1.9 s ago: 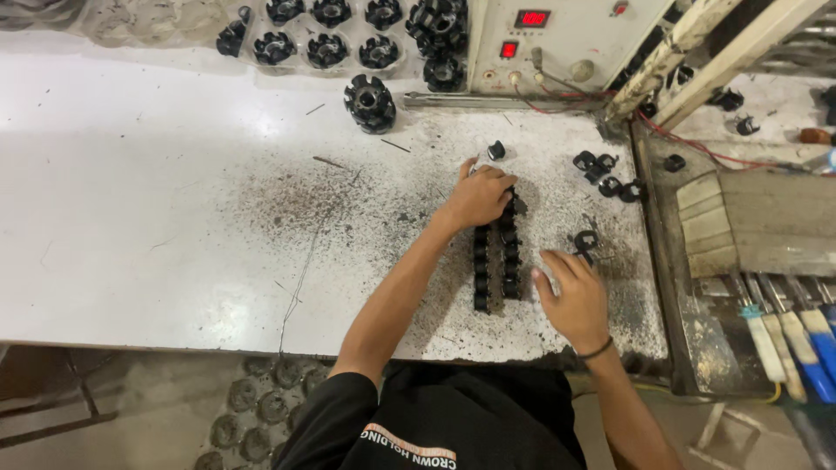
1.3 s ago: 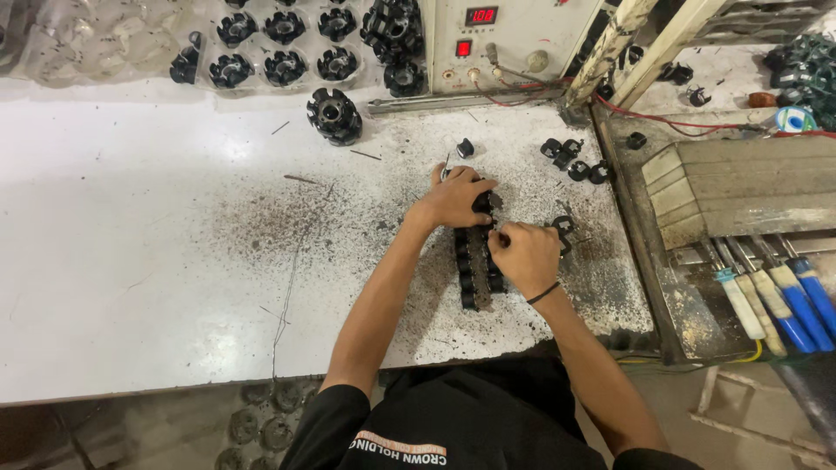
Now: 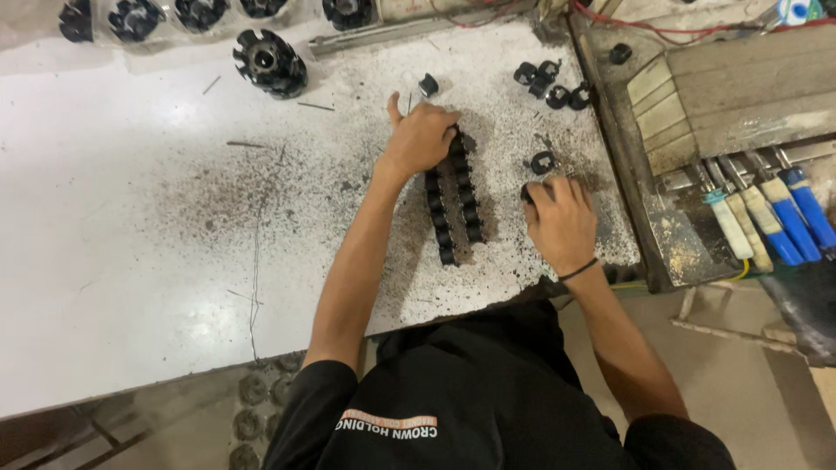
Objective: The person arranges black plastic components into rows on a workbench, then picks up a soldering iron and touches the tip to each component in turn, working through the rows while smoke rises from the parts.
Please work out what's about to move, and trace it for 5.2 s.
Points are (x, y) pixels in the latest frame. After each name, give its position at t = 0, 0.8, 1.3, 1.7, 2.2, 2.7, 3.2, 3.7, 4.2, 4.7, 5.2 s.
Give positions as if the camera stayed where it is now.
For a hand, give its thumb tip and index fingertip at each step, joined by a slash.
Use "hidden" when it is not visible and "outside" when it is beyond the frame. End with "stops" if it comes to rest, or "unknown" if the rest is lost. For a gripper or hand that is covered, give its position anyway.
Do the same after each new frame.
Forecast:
black plastic coil bobbin: (533, 193) (478, 251) stops
black plastic coil bobbin: (542, 162) (542, 162) (516, 149) (451, 111) (445, 113) hidden hidden hidden hidden hidden hidden
black plastic coil bobbin: (428, 85) (428, 85) (428, 85) (428, 85) (453, 75) (464, 115) (462, 110) hidden hidden hidden hidden
black plastic coil bobbin: (539, 85) (539, 85) (539, 85) (539, 85) (539, 85) (539, 85) (514, 115) (491, 142) (477, 130) hidden hidden
black plastic coil bobbin: (525, 73) (525, 73) (525, 73) (525, 73) (525, 73) (525, 73) (525, 73) (525, 73) (525, 73) (489, 118) (480, 171)
left hand: (450, 133)/(459, 119) (450, 130)/(461, 116) (426, 107)/(428, 95) (427, 107)/(437, 93) (442, 109)/(441, 95) (447, 109)/(454, 91) (454, 109)/(454, 88) (471, 112)/(473, 108) (476, 114)/(487, 105) (473, 141)/(488, 119) (474, 141)/(485, 121)
right hand: (526, 207)/(529, 190) (532, 199)/(533, 187) (526, 149)/(533, 156) (451, 107)/(464, 115) (448, 81)/(446, 66) (467, 111)/(473, 103) (513, 111)/(503, 86) (494, 140)/(499, 123) (484, 136)/(487, 135) (512, 134)/(508, 120) (492, 161)/(490, 150)

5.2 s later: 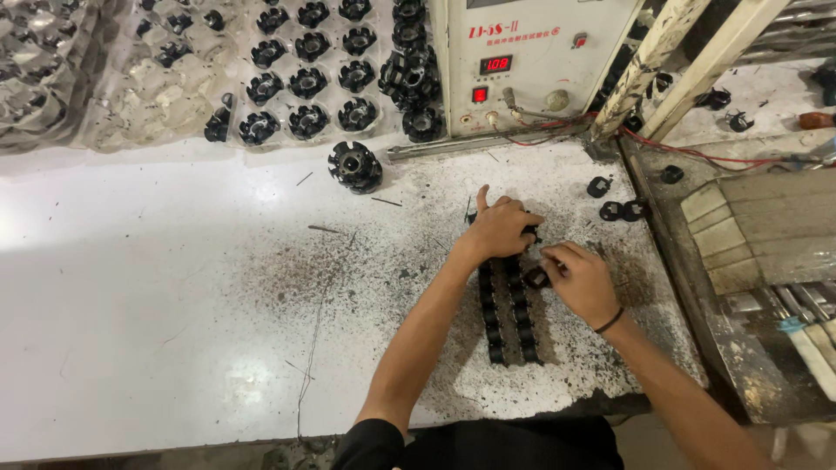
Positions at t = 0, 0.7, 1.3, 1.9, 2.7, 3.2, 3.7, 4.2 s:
black plastic coil bobbin: (537, 277) (557, 267) (532, 250) stops
black plastic coil bobbin: (610, 210) (610, 210) (610, 210) (534, 264) hidden hidden hidden hidden
black plastic coil bobbin: (598, 187) (598, 187) (598, 187) (598, 187) (543, 279) hidden hidden hidden
black plastic coil bobbin: (634, 210) (634, 210) (634, 210) (634, 210) (634, 210) (604, 253) (543, 303) (541, 301)
left hand: (529, 242)/(540, 224) (528, 251)/(537, 225) (526, 240)/(538, 219) (528, 258)/(538, 225) (530, 276)/(537, 222) (536, 301)/(551, 218) (530, 303)/(543, 227) (528, 315)/(541, 230)
right hand: (546, 263)/(544, 252) (538, 289)/(559, 272) (563, 243)/(565, 232) (546, 265)/(561, 281) (543, 286)/(549, 292) (608, 276)/(608, 262) (537, 318)/(547, 317) (575, 318)/(572, 305)

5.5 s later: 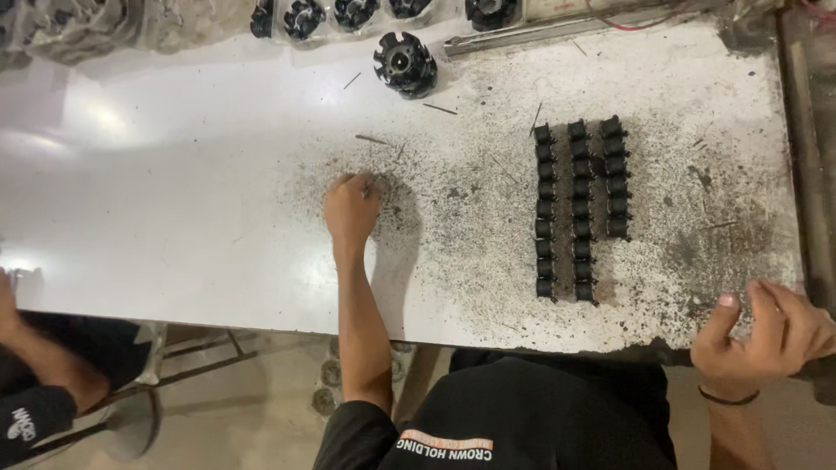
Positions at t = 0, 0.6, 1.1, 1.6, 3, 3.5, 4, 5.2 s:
cream-handled soldering iron: outside outside outside outside (759, 331) (744, 342) (744, 336) (745, 296)
left hand: (377, 186)/(372, 179) (432, 217)/(439, 225) (646, 391)/(646, 390) (643, 382)/(646, 381) (733, 364)/(754, 360) (595, 258)/(619, 236) (610, 281)/(625, 262) (613, 251)/(620, 237)
right hand: (730, 304)/(748, 293) (738, 301)/(745, 291) outside outside (717, 394)/(738, 339) (774, 379)/(778, 354) (772, 362)/(776, 350) (783, 324)/(789, 302)

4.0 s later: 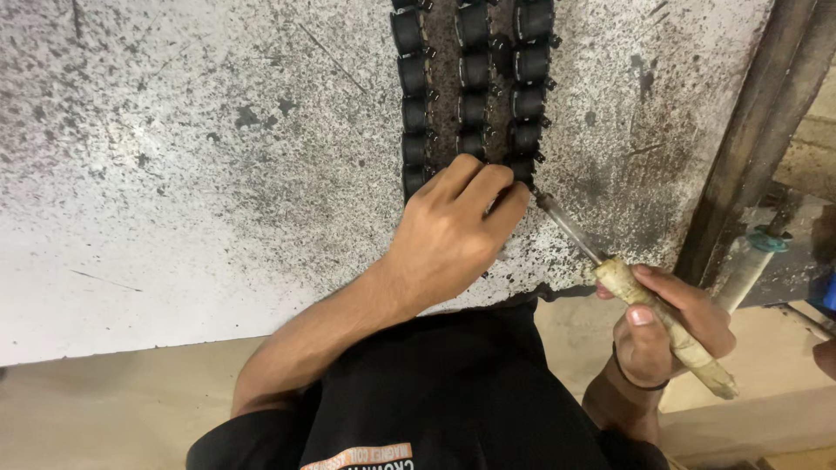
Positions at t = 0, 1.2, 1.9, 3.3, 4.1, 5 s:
cream-handled soldering iron: (627, 287) (644, 252) (664, 237) (677, 218) (653, 191) (653, 186)
left hand: (494, 212)/(515, 190) (501, 168)/(512, 151) (504, 186)/(535, 165) (491, 149)/(532, 134) (513, 91)/(526, 73) (510, 87)/(527, 72)
right hand: (642, 305)/(643, 274) (666, 272)/(677, 238) (688, 250)/(718, 226) (692, 223)/(699, 197) (659, 196)/(673, 172) (652, 196)/(674, 161)

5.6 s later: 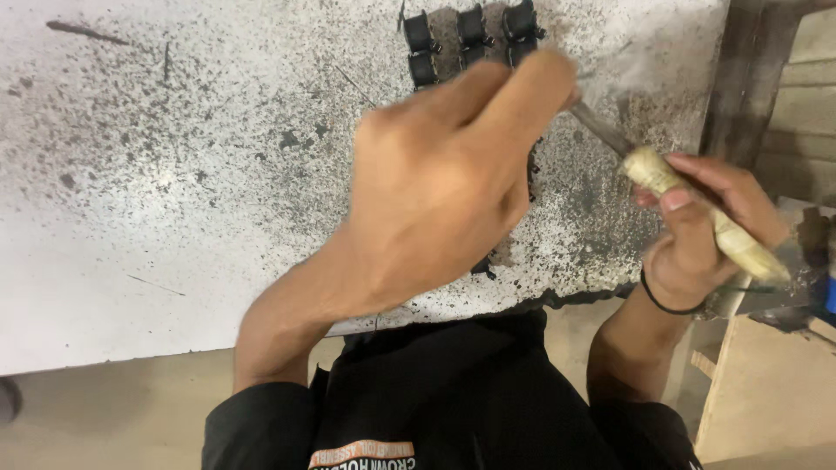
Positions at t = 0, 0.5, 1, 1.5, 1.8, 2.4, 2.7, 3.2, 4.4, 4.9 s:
cream-handled soldering iron: (660, 179) (642, 151) (636, 151) (634, 151) (632, 151) (651, 133) (644, 132) (640, 118) (671, 150) (820, 298)
thin solder wire: (383, 289) (381, 286) (380, 289) (381, 287) (376, 267) (368, 229) (363, 233) (369, 281) (375, 285) (421, 363)
left hand: (495, 127)/(534, 95) (506, 84)/(518, 70) (509, 86)/(516, 76) (510, 84)/(519, 76) (513, 88)/(530, 71) (530, 7)/outside (508, 50)/(516, 8) (501, 32)/(516, 26) outside (432, 175)/(449, 180)
right hand: (676, 191)/(684, 169) (664, 167)/(669, 146) (651, 162)/(658, 140) (649, 164)/(657, 142) (644, 165)/(655, 141) (664, 144)/(662, 128) (646, 138)/(644, 127) (647, 127)/(647, 116) (670, 158)/(673, 140) (820, 315)/(811, 284)

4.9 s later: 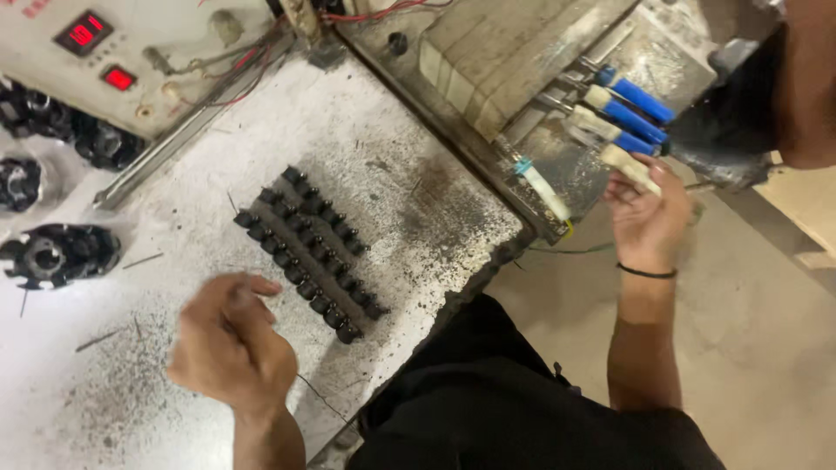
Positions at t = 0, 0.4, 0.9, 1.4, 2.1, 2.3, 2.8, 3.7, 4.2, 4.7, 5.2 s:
cream-handled soldering iron: (622, 162) (558, 154) stops
blue-handled soldering iron: (619, 85) (619, 85) (648, 90) (464, 269) (505, 318) (501, 329) (495, 325) (483, 305) (449, 314) (452, 282) (443, 291)
thin solder wire: (317, 394) (393, 362) (464, 332) (417, 365) (353, 409) (336, 421) (342, 417) (335, 411) hidden hidden hidden
left hand: (233, 279)/(237, 275) (422, 344)/(429, 334) (454, 340)/(463, 327) (482, 293)/(486, 283) (365, 342)/(362, 318) (388, 338)/(386, 317) (397, 337)/(392, 320) (381, 327)/(369, 304) (399, 315)/(389, 301) (364, 296)/(352, 278) (375, 302)/(369, 290)
right hand: (661, 168)/(638, 155) (624, 130)/(632, 111) (652, 103)/(670, 96) (502, 288)/(504, 280) (526, 326)/(518, 291) (516, 336)/(518, 305) (509, 333)/(512, 299) (503, 310)/(503, 279) (466, 318)/(470, 287) (471, 283)/(470, 256) (456, 297)/(458, 266)

